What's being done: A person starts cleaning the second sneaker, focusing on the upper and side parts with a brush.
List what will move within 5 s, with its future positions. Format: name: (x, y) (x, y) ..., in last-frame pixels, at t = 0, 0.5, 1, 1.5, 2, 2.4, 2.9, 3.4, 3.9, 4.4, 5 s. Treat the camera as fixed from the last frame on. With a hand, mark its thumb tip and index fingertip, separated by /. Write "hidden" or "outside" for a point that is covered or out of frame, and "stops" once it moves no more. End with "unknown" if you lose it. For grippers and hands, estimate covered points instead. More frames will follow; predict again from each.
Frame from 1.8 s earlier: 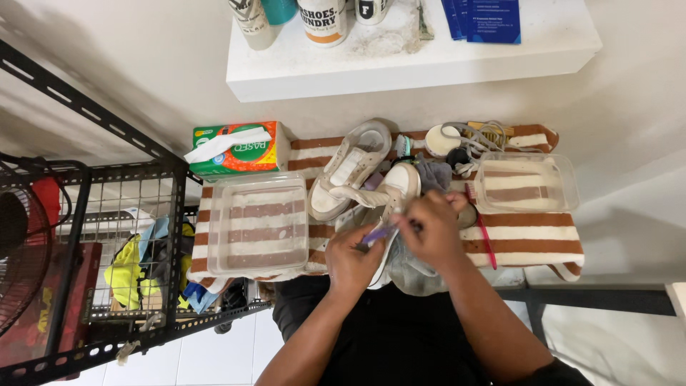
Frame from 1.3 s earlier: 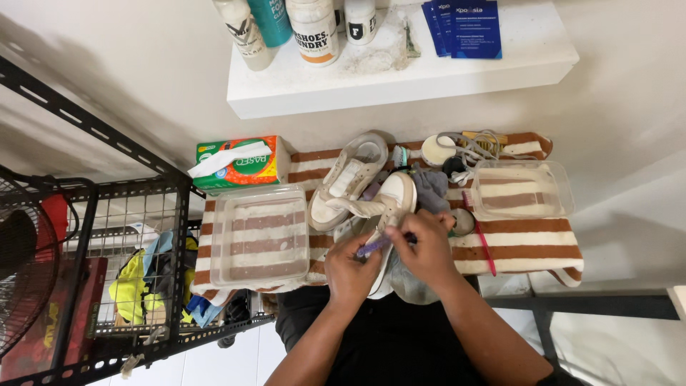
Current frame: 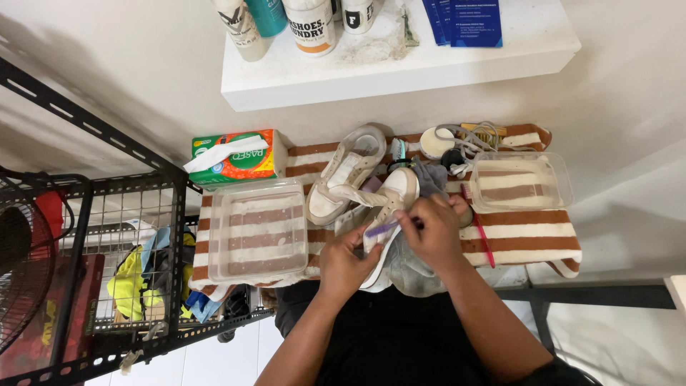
purple toothbrush: (391, 225) (395, 221) (393, 220) (394, 217) (386, 225) (384, 237) (391, 238) (399, 223) (401, 217) (394, 217) (389, 233)
right hand: (396, 217)/(412, 226) (402, 216)/(416, 226) (400, 214)/(413, 222) (402, 211)/(414, 220) (391, 221)/(408, 225) (387, 234)/(406, 239) (395, 231)/(413, 237) (404, 220)/(417, 225) (405, 213)/(417, 221) (400, 214)/(410, 224) (392, 229)/(407, 237)

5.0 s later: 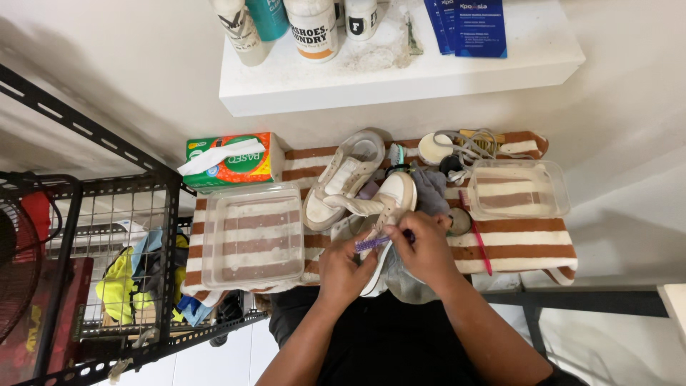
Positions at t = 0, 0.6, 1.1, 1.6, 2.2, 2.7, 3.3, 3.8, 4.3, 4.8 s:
purple toothbrush: (384, 239) (395, 221) (394, 225) (393, 223) (390, 231) (381, 238) (376, 248) (375, 250) (429, 205) (415, 201)
left hand: (378, 257)/(374, 239) (379, 253)/(373, 233) (376, 254)/(372, 233) (375, 254)/(371, 232) (377, 256)/(373, 234) (372, 258)/(369, 232) (380, 257)/(372, 232) (377, 261)/(367, 231) (373, 258)/(360, 232) (363, 255)/(380, 237)
right hand: (387, 235)/(402, 243) (400, 214)/(412, 227) (402, 217)/(411, 229) (401, 219)/(409, 232) (395, 226)/(407, 238) (384, 234)/(398, 237) (379, 244)/(399, 246) (379, 243)/(394, 247) (442, 201)/(444, 214) (415, 223)/(427, 190)

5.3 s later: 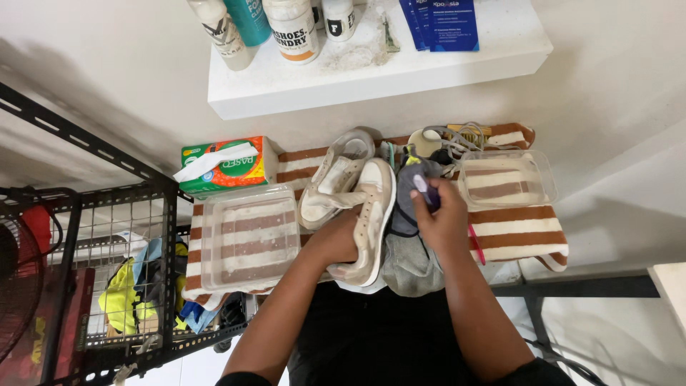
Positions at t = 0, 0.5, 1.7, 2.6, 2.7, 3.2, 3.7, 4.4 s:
white and beige sneaker: (367, 222) (363, 214) (337, 210) (347, 223) (351, 225) (375, 205) (373, 210) (365, 229)
purple toothbrush: (428, 193) (381, 262) (460, 222) (425, 172) (420, 169) (273, 237) (272, 238) (389, 232)
dark gray cloth with yellow underside: (413, 193) (364, 205) (417, 223) (405, 206) (411, 200) stops
left hand: (370, 251)/(376, 227) (364, 248)/(366, 212) (334, 249)/(332, 227) (329, 250)/(329, 235) (350, 235)/(350, 219) (365, 229)/(366, 216) (382, 228)/(382, 215) (372, 269)/(382, 228)
right hand: (414, 199)/(423, 191) (369, 244)/(373, 220) (430, 202)/(431, 214) (410, 190)/(424, 178) (421, 193)/(425, 175) (300, 243)/(293, 238) (295, 246)/(298, 249) (399, 241)/(397, 232)

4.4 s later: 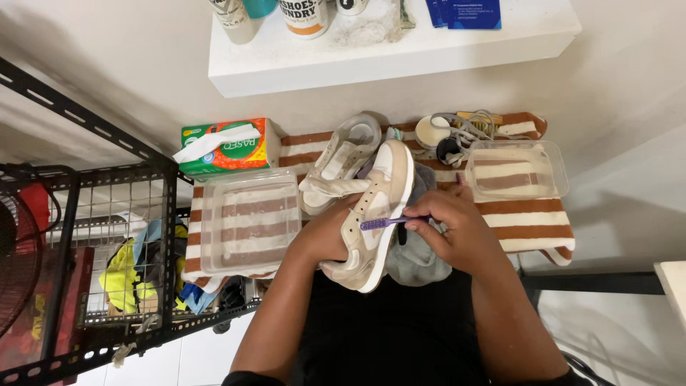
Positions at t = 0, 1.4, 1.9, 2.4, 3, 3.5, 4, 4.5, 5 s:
white and beige sneaker: (370, 218) (373, 223) (373, 227) (372, 230) (378, 237) (379, 233) (376, 234) (368, 218) (362, 213)
purple toothbrush: (396, 221) (380, 252) (390, 238) (390, 241) (375, 282) (372, 282) (371, 286) (370, 261) (382, 242)
left hand: (376, 258)/(387, 217) (371, 253)/(387, 213) (367, 251)/(390, 210) (363, 253)/(385, 219) (369, 264)/(393, 224) (384, 279)/(401, 233) (380, 279)/(396, 237) (377, 253)/(379, 228) (369, 260)/(370, 239)
right hand: (405, 231)/(404, 221) (387, 257)/(399, 252) (395, 246)/(405, 239) (395, 245)/(407, 240) (378, 287)/(392, 278) (374, 288)/(387, 278) (373, 288)/(391, 281) (379, 262)/(391, 258) (387, 242)/(400, 239)

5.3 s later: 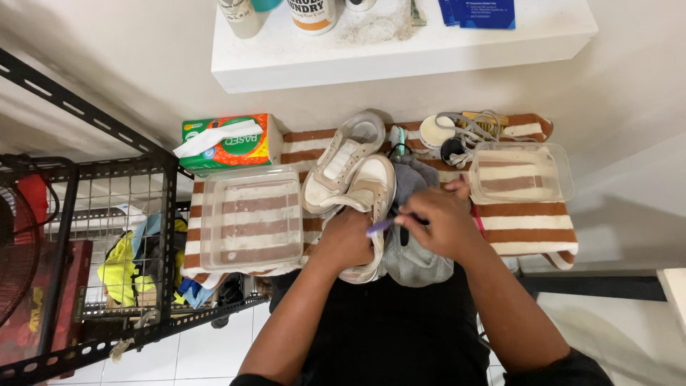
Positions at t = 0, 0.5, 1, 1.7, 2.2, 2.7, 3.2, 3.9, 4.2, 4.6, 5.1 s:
white and beige sneaker: (364, 212) (368, 214) (373, 209) (371, 223) (376, 231) (378, 237) (375, 230) (372, 221) stops
purple toothbrush: (391, 222) (394, 212) (277, 234) (383, 216) (400, 232) (395, 236) (395, 255) (404, 236) (394, 253) (405, 227) (402, 224)
left hand: (366, 254)/(365, 244) (369, 250)/(369, 234) (310, 226)/(319, 224) (378, 256)/(377, 244) (371, 263)/(389, 201) (378, 263)/(394, 205) (368, 254)/(382, 199) (365, 247)/(378, 185) (365, 242)/(375, 183) (366, 243)/(376, 182) (365, 245)/(377, 188)
right hand: (399, 225)/(407, 220) (402, 217)/(406, 214) (292, 243)/(288, 234) (415, 228)/(400, 224) (402, 235)/(420, 237) (403, 240)/(422, 238) (402, 256)/(415, 253) (408, 235)/(415, 234) (396, 257)/(402, 252) (411, 228)/(417, 224) (408, 226)/(413, 225)

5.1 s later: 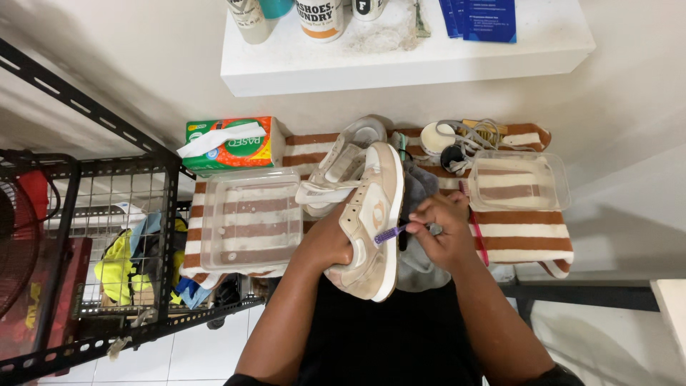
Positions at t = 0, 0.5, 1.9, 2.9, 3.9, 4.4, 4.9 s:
white and beige sneaker: (370, 222) (377, 228) (378, 231) (383, 237) (378, 235) (384, 207) (378, 208)
purple toothbrush: (402, 228) (402, 230) (387, 270) (391, 264) (388, 271) (283, 234) (270, 235)
left hand: (365, 249)/(377, 192) (373, 254)/(385, 198) (374, 257)/(385, 206) (381, 267)/(399, 216) (375, 269)/(393, 223) (402, 252)/(393, 227) (396, 249)/(383, 236)
right hand: (408, 230)/(413, 229) (407, 233)/(417, 230) (390, 274)/(407, 272) (396, 267)/(417, 265) (392, 272)/(414, 271) (317, 248)/(306, 241) (290, 236)/(295, 238)

